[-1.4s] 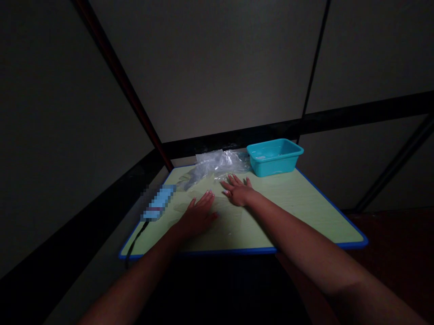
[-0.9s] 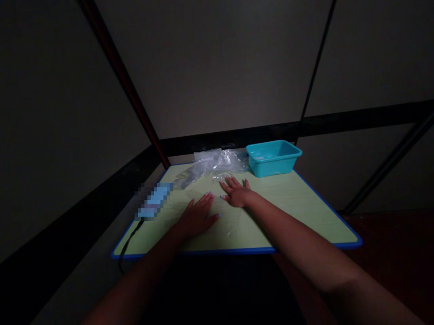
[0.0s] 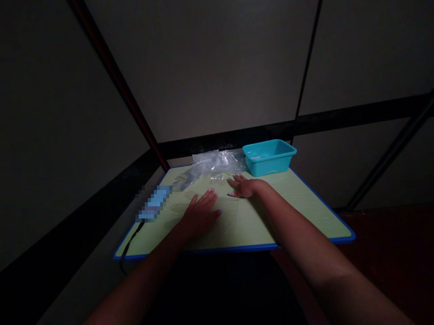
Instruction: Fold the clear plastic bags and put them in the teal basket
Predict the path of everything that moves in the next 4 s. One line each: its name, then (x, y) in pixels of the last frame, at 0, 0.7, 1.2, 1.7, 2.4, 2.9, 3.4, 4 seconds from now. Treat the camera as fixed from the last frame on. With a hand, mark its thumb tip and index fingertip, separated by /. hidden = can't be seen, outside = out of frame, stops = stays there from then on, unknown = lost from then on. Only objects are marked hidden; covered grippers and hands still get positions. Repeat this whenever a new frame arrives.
left hand: (219, 211)/(218, 196) (221, 205)/(219, 195) (199, 197)/(195, 190) (186, 209)/(193, 201) (185, 242)/(195, 224) (191, 247)/(201, 230) (195, 242)/(206, 228) (196, 222)/(205, 218)
right hand: (228, 198)/(229, 179) (233, 206)/(231, 179) (233, 206)/(232, 179) unknown

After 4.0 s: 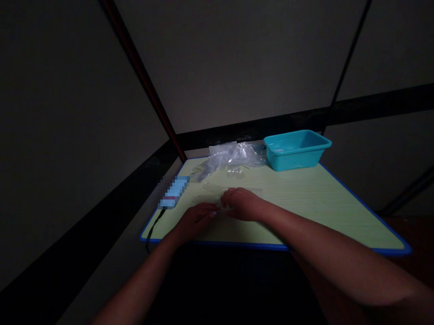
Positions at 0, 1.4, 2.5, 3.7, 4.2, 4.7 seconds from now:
clear plastic bag: (225, 206) (217, 204) (221, 195) (228, 192) stops
left hand: (214, 214)/(222, 211) (195, 209)/(197, 210) (199, 186)/(197, 189) (205, 183)/(203, 187) stops
right hand: (226, 215)/(224, 209) (228, 204)/(227, 208) (242, 200)/(242, 201) (257, 188)/(260, 188) (256, 188)/(261, 186) (259, 189)/(263, 182)

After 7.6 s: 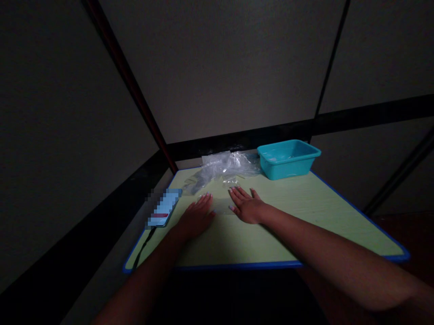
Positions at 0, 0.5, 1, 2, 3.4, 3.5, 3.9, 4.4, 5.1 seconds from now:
left hand: (213, 212)/(212, 197) (212, 209)/(207, 194) (249, 216)/(239, 192) (215, 202)/(210, 185) (222, 207)/(216, 191) unknown
right hand: (230, 207)/(229, 190) (230, 207)/(229, 190) (237, 217)/(227, 195) (231, 206)/(232, 189) (244, 215)/(237, 200) (250, 218)/(241, 203) (215, 214)/(217, 194) (227, 223)/(233, 200) (212, 223)/(216, 204)

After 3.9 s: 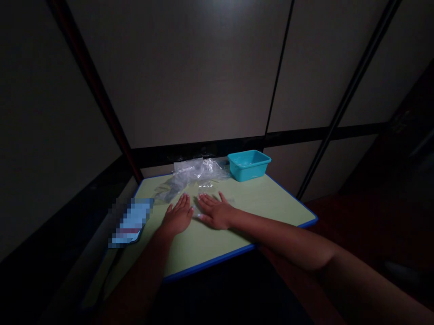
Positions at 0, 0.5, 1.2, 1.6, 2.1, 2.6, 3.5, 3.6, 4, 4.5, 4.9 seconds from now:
clear plastic bag: (202, 207) (204, 208) (203, 209) (205, 208) (209, 208) (209, 208) (211, 207) (210, 207) (207, 207) (210, 207) (213, 206)
left hand: (192, 208)/(190, 197) (193, 208)/(189, 197) (191, 207)/(190, 197) (192, 207)/(190, 196) (205, 215)/(207, 204) (202, 212)/(202, 201) (196, 210)/(182, 201) (195, 210)/(180, 202) (202, 213)/(200, 199) (202, 215)/(199, 202) (203, 206)/(201, 193)
right hand: (198, 217)/(197, 198) (209, 223)/(211, 203) (195, 226)/(196, 208) (216, 225)/(220, 208) (232, 225)/(235, 208) (223, 224)/(223, 205) (240, 212)/(232, 202) (240, 213)/(233, 202) (219, 213)/(210, 197) (221, 210)/(217, 195) (223, 189)/(221, 182)

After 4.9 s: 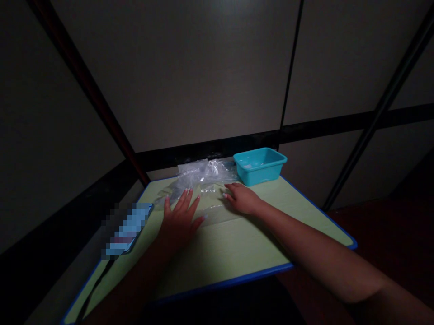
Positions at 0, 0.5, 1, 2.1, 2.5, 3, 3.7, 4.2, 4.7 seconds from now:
clear plastic bag: (214, 215) (211, 215) (205, 217) (203, 216) (209, 216) stops
left hand: (201, 215)/(200, 199) (185, 188)/(197, 201) (176, 201)/(176, 205) (193, 204)/(191, 204) (206, 210)/(205, 208) (206, 210)/(207, 208) (205, 207)/(205, 211) (204, 208)/(200, 211) (217, 231)/(216, 209)
right hand: (225, 195)/(224, 186) (225, 188)/(222, 194) (226, 186)/(223, 192) (219, 205)/(214, 202) (218, 207)/(218, 206) (216, 203)/(216, 205) (216, 204)/(216, 207) (217, 206)/(219, 200) (217, 201)/(216, 193)

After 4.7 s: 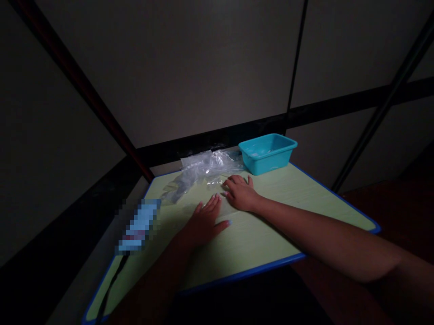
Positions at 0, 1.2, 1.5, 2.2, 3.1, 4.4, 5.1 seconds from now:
clear plastic bag: (220, 206) (213, 211) (214, 211) (214, 211) (214, 209) (209, 208) (217, 206)
left hand: (228, 222)/(224, 201) (212, 211)/(193, 194) (220, 218)/(210, 198) (221, 222)/(213, 200) (207, 208)/(198, 194) (187, 203)/(183, 203) (205, 205)/(207, 200)
right hand: (225, 193)/(223, 185) (226, 222)/(217, 202) (225, 222)/(218, 203) (224, 218)/(216, 197) (226, 209)/(224, 187) unknown

